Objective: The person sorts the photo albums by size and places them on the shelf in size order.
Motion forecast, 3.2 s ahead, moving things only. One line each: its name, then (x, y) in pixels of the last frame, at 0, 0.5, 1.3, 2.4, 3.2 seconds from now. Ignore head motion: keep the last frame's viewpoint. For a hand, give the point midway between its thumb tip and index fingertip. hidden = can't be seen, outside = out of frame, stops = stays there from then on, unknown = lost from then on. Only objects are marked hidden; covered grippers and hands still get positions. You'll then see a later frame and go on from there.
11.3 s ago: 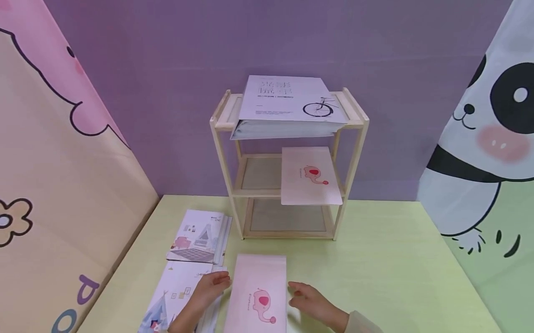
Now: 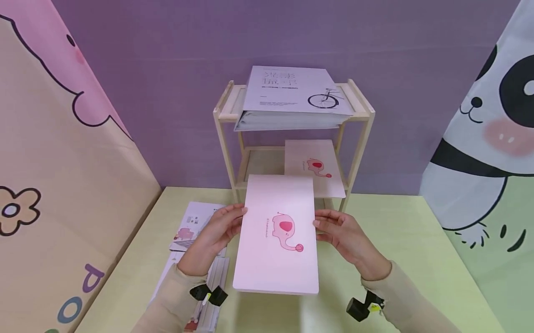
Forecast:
pink elephant photo album: (279, 229) (282, 218) (283, 204) (285, 185) (287, 174)
left hand: (241, 208) (243, 200) (245, 190) (248, 173) (251, 164)
right hand: (305, 217) (306, 205) (305, 190) (307, 174) (308, 166)

